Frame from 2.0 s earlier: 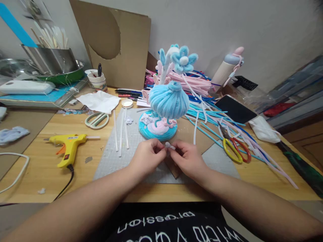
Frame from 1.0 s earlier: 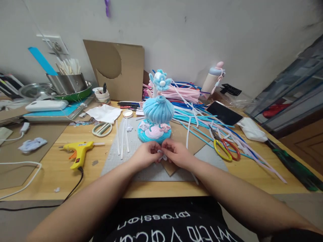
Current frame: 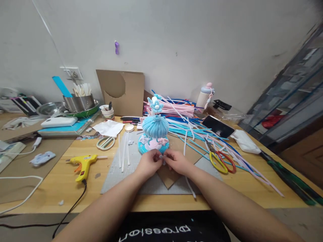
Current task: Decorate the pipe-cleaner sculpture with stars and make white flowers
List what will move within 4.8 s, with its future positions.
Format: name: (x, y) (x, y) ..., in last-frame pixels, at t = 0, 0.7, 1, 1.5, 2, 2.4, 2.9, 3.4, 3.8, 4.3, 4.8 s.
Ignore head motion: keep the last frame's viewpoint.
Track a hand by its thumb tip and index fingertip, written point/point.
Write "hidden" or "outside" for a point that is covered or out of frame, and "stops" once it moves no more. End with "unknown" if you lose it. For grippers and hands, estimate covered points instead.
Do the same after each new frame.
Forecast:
right hand: (162, 158)/(165, 161) (164, 159)/(166, 163) (165, 159)/(166, 162) (170, 147)/(165, 153) (163, 152)/(165, 157) (164, 151)/(166, 155) (163, 153)/(165, 154) (163, 155)/(165, 155) (165, 154)/(168, 154) (165, 154)/(168, 155) (164, 157)/(166, 152)

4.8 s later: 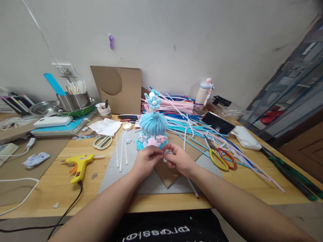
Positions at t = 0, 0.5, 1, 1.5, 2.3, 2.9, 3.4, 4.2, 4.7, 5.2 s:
left hand: (163, 156)/(164, 154) (160, 153)/(162, 152) (161, 154)/(163, 155) (161, 155)/(162, 156) (161, 155)/(163, 154) (162, 155)/(162, 155) (161, 154)/(161, 155) (161, 156)/(163, 157) (161, 155)/(162, 155) (160, 147)/(159, 153)

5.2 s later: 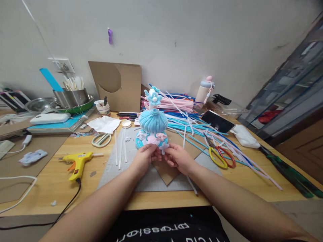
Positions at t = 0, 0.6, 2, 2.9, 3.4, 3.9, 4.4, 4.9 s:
small white pipe-cleaner flower: (163, 149) (163, 150) (165, 155) (164, 153) (166, 155) stops
left hand: (159, 145)/(159, 151) (164, 150)/(162, 152) (165, 156)/(165, 155) (166, 153)/(162, 153) (162, 155)/(164, 156) stops

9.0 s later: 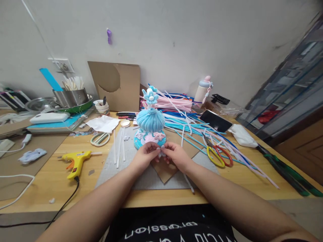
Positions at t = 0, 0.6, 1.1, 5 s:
right hand: (160, 148)/(163, 151) (160, 148)/(162, 151) (159, 149)/(162, 154) (200, 191)/(210, 207)

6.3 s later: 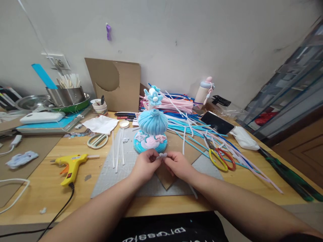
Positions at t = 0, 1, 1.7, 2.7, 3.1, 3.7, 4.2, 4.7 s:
small white pipe-cleaner flower: (163, 156) (166, 162) stops
short white pipe-cleaner piece: hidden hidden (223, 114) (171, 157) (167, 160) (164, 179) (166, 175) (166, 175)
left hand: (163, 159)/(159, 161) (167, 162)/(165, 161) (165, 160)/(166, 161) (168, 164)/(166, 151) (163, 160)/(163, 160) (158, 181)/(162, 180) (160, 177)/(165, 177) (160, 171)/(162, 175)
right hand: (162, 159)/(164, 164) (221, 145)/(219, 147) (219, 116)/(221, 117) (175, 159)/(180, 163) (172, 164)/(175, 166) (166, 182)/(169, 185) (167, 176)/(170, 182) (173, 184)/(173, 188)

